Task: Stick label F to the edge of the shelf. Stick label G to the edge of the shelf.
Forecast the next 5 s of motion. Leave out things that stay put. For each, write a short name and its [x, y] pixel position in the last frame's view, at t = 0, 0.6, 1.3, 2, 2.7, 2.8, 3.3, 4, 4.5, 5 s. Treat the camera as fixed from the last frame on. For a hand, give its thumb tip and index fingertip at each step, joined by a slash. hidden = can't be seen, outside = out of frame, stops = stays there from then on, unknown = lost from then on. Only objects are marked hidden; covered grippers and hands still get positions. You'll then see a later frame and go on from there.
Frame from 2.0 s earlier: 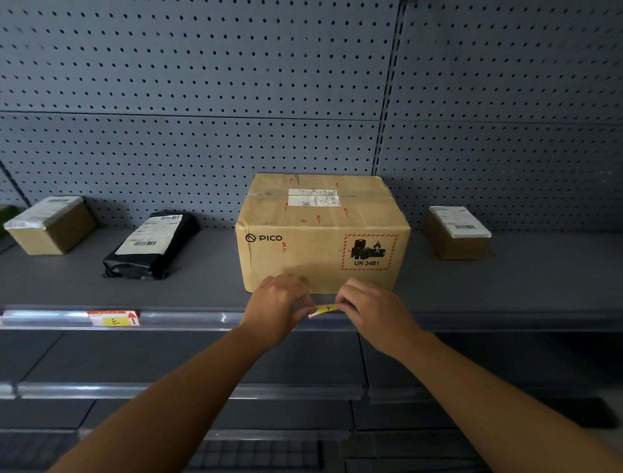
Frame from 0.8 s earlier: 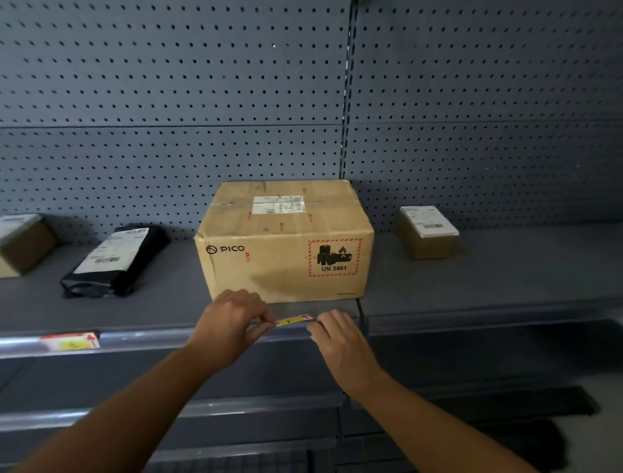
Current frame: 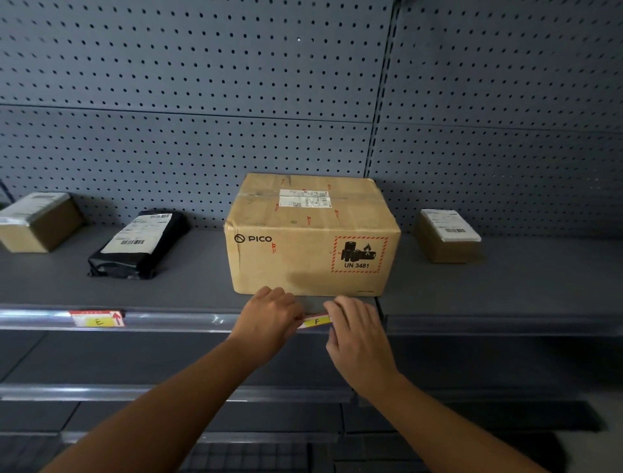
left hand: [299, 319]/[297, 320] [293, 317]/[295, 319] [296, 322]/[293, 314] outside outside outside outside outside outside outside
right hand: [336, 333]/[330, 307] [337, 334]/[333, 322] [319, 338]/[326, 311] [41, 421]/[68, 366] outside outside outside outside outside outside

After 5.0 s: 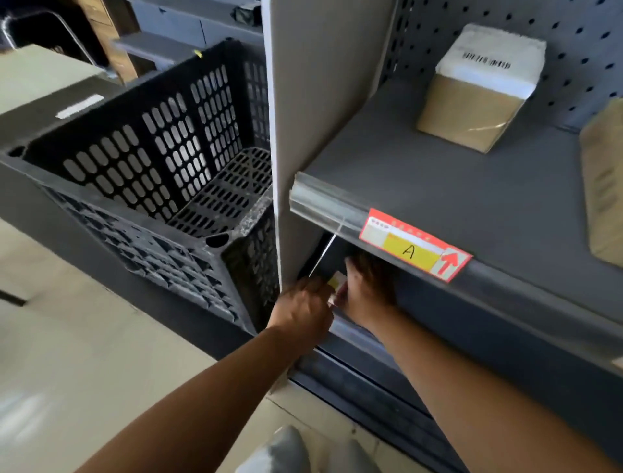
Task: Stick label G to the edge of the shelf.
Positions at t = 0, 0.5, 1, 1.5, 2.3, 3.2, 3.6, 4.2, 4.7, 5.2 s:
yellow and red label G: [337, 285] [333, 283] [386, 318] [421, 414] outside outside hidden hidden hidden hidden
left hand: [329, 302]/[332, 289] [325, 311]/[330, 294] [390, 304]/[371, 289] [422, 399]/[401, 381] outside unknown
right hand: [332, 300]/[350, 260] [333, 295]/[344, 275] [394, 307]/[379, 283] [429, 404]/[420, 381] outside unknown

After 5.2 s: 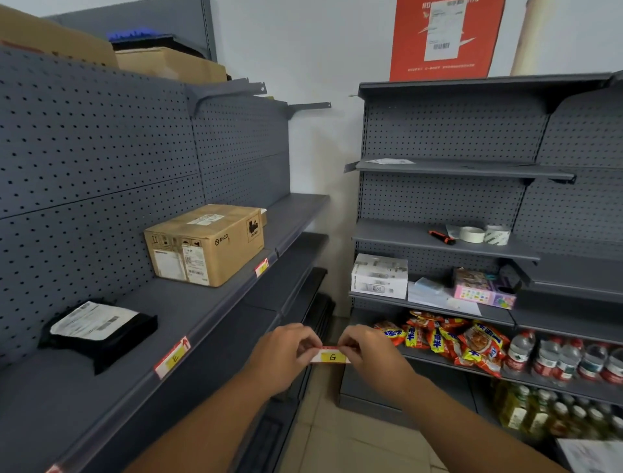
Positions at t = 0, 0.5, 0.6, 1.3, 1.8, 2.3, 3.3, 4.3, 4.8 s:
yellow and red label G: [330, 356] [321, 300] [324, 291] [326, 251] [309, 234] [303, 223] [297, 226] stops
left hand: [318, 352]/[321, 346] [313, 299]/[314, 295] [318, 291]/[319, 286] [319, 250]/[320, 248] [303, 234]/[304, 232] [298, 225]/[298, 223] [292, 231]/[291, 230] stops
right hand: [341, 347]/[340, 349] [328, 295]/[327, 295] [330, 286]/[330, 286] [331, 249]/[331, 249] [314, 232]/[314, 232] [307, 220]/[308, 220] [297, 222]/[298, 221] stops

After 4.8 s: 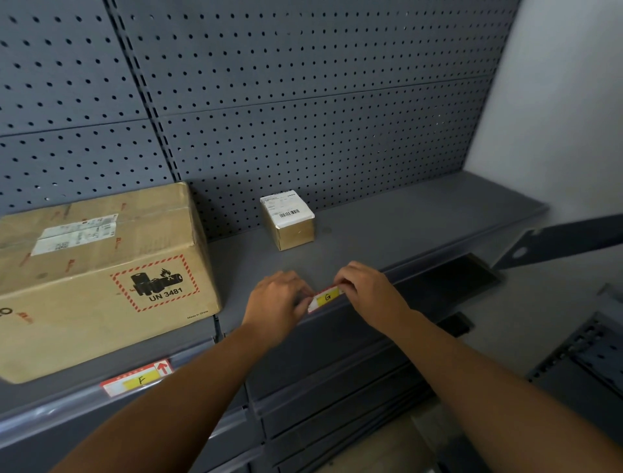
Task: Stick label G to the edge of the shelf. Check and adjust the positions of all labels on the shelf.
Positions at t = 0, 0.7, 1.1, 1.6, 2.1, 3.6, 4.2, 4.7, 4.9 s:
yellow and red label G: [325, 297] [325, 301] [327, 302] [319, 309] [319, 309] hidden hidden hidden hidden
left hand: [309, 299]/[311, 295] [308, 307]/[307, 303] [309, 305]/[309, 304] [276, 301]/[270, 298] outside unknown
right hand: [341, 283]/[339, 286] [342, 287]/[339, 284] [350, 290]/[351, 290] [307, 295]/[317, 286] outside/[34, 415] unknown

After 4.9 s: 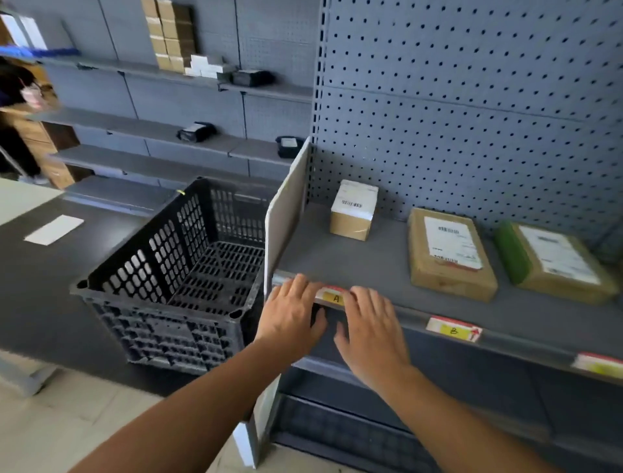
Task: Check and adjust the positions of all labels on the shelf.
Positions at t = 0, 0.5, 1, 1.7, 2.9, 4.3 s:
left hand: [321, 310]/[320, 288] [314, 309]/[316, 286] [313, 308]/[316, 290] [336, 316]/[337, 292] [437, 346]/[440, 319] [606, 397]/[600, 354]
right hand: [340, 327]/[347, 298] [330, 316]/[339, 297] [336, 316]/[339, 303] [376, 340]/[381, 308] [469, 362]/[474, 338] outside

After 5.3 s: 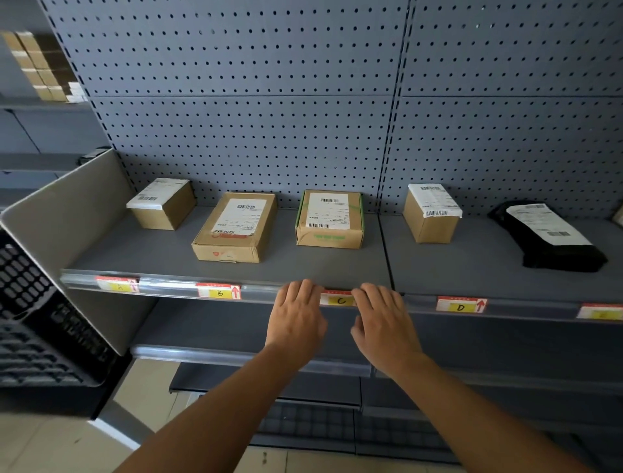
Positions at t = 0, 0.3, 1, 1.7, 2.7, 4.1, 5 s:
left hand: [321, 310]/[320, 286] [321, 309]/[319, 287] [414, 322]/[411, 290] [450, 328]/[449, 297] [579, 338]/[577, 302] outside/[622, 310] outside
right hand: [360, 323]/[358, 298] [360, 320]/[358, 299] [443, 332]/[440, 300] [487, 332]/[481, 304] [595, 337]/[589, 303] outside outside

